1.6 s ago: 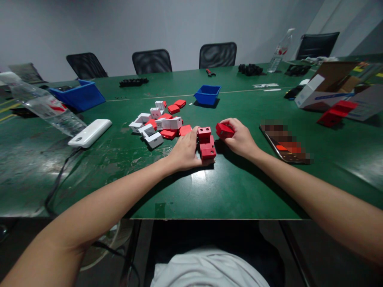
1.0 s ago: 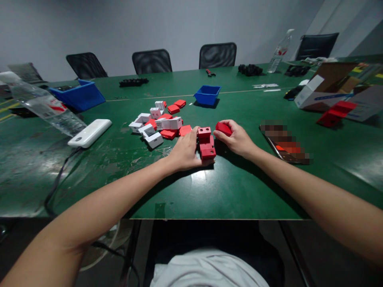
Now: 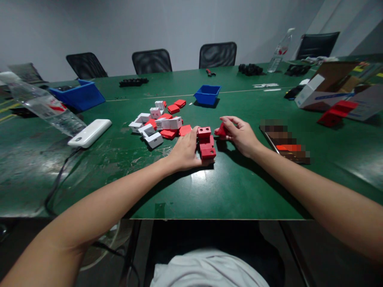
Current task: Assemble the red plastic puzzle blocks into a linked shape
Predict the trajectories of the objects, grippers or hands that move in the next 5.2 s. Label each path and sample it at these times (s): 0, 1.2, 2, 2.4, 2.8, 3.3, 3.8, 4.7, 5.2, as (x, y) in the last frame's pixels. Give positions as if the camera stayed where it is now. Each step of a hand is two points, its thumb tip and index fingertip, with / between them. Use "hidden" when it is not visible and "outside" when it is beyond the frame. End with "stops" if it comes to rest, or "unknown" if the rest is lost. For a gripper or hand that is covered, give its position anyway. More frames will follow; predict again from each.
red puzzle block: (221, 131) (221, 123) (223, 124) (222, 125) (221, 127) (219, 126) (221, 129) (218, 129) (219, 132)
right hand: (221, 118)/(220, 120) (220, 119)/(224, 133) (225, 117)/(217, 129) (216, 127)/(218, 128) (215, 128)/(216, 127) (217, 124)/(215, 126) (213, 136)/(217, 126) (215, 129)/(220, 127) (214, 137)/(219, 130)

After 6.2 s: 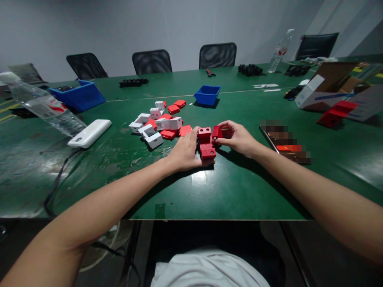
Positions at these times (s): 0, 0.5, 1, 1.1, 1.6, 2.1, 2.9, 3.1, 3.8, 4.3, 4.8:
red puzzle block: (218, 132) (223, 130) (226, 130) (226, 130) (219, 129) (219, 128) (223, 131) (222, 131) (221, 127) (223, 127) (224, 132)
right hand: (213, 143)/(216, 131) (211, 139)/(221, 130) (217, 135)/(223, 128) (217, 135)/(223, 128) (220, 131)/(222, 124) (215, 132)/(220, 124) (222, 138)/(225, 127) (221, 138)/(224, 127) (214, 135)/(215, 128) (214, 135)/(218, 130) (219, 140)/(216, 131)

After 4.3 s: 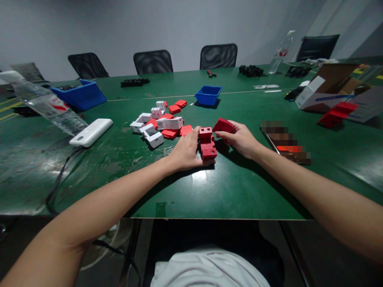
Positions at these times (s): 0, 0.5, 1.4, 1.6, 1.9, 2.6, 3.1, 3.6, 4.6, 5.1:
linked red block assembly: (207, 143) (207, 144) (207, 144) (207, 144) (207, 143) (200, 137) (201, 139) (203, 140) stops
red puzzle block: (224, 127) (225, 132) (221, 132) (223, 129) (225, 128) (215, 134) (214, 137) (213, 137) (215, 141) (210, 138)
left hand: (215, 163)/(206, 130) (214, 163)/(206, 129) (215, 163)/(206, 130) (214, 162)/(206, 130) (215, 161)/(205, 129) (208, 150)/(200, 120) (210, 152)/(203, 121) (212, 154)/(205, 121) (215, 159)/(206, 126) (215, 161)/(204, 126)
right hand: (215, 134)/(219, 130) (220, 140)/(217, 131) (215, 133)/(221, 131) (217, 132)/(225, 128) (216, 133)/(225, 127) (217, 126)/(216, 138) (215, 134)/(210, 142) (217, 130)/(217, 146) (217, 127)/(207, 134) (211, 148)/(205, 139)

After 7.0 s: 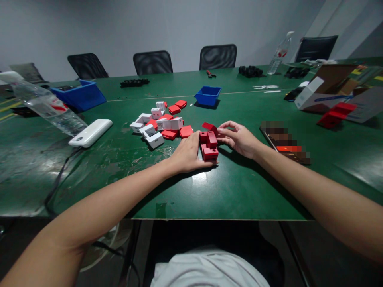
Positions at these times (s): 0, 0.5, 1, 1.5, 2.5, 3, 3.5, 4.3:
linked red block assembly: (208, 146) (208, 147) (214, 153) (204, 140) (201, 138) stops
red puzzle block: (212, 140) (212, 140) (220, 151) (209, 137) (206, 133) stops
red puzzle block: (210, 128) (200, 127) (200, 127) (220, 134) (224, 132) (219, 137) (223, 130) (223, 132)
left hand: (219, 165)/(208, 137) (218, 165)/(207, 138) (218, 176)/(217, 135) (213, 158)/(201, 125) (211, 155)/(196, 124) (210, 154)/(197, 125) stops
right hand: (216, 130)/(221, 129) (214, 135)/(216, 136) (208, 148)/(197, 131) (214, 138)/(213, 132) (214, 139)/(220, 131) (217, 135)/(217, 127) (214, 135)/(221, 130) (216, 139)/(224, 131)

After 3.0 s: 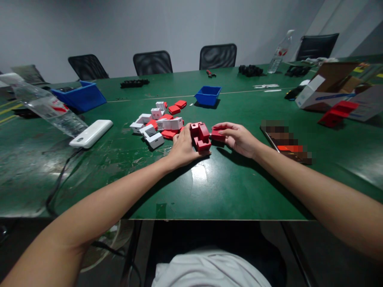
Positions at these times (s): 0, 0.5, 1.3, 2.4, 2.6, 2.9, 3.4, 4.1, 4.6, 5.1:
red puzzle block: (219, 137) (223, 129) (223, 132) (221, 127) (220, 128) (217, 131) (217, 134) (224, 131) (225, 131) (224, 127)
right hand: (217, 135)/(217, 127) (214, 135)/(221, 129) (216, 138)/(224, 131) (214, 134)/(215, 127) (217, 137)/(214, 124) (217, 131)/(215, 125) (215, 132)/(217, 127) (215, 139)/(221, 130) (215, 138)/(219, 128) (214, 132)/(219, 128)

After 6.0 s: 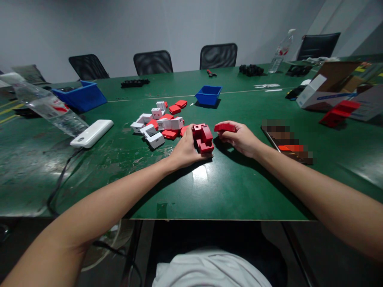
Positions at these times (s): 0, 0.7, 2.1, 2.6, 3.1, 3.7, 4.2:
right hand: (218, 136)/(217, 127) (215, 135)/(220, 127) (214, 137)/(222, 132) (214, 136)/(212, 128) (215, 140)/(216, 130) (214, 133)/(213, 129) (219, 122)/(216, 124)

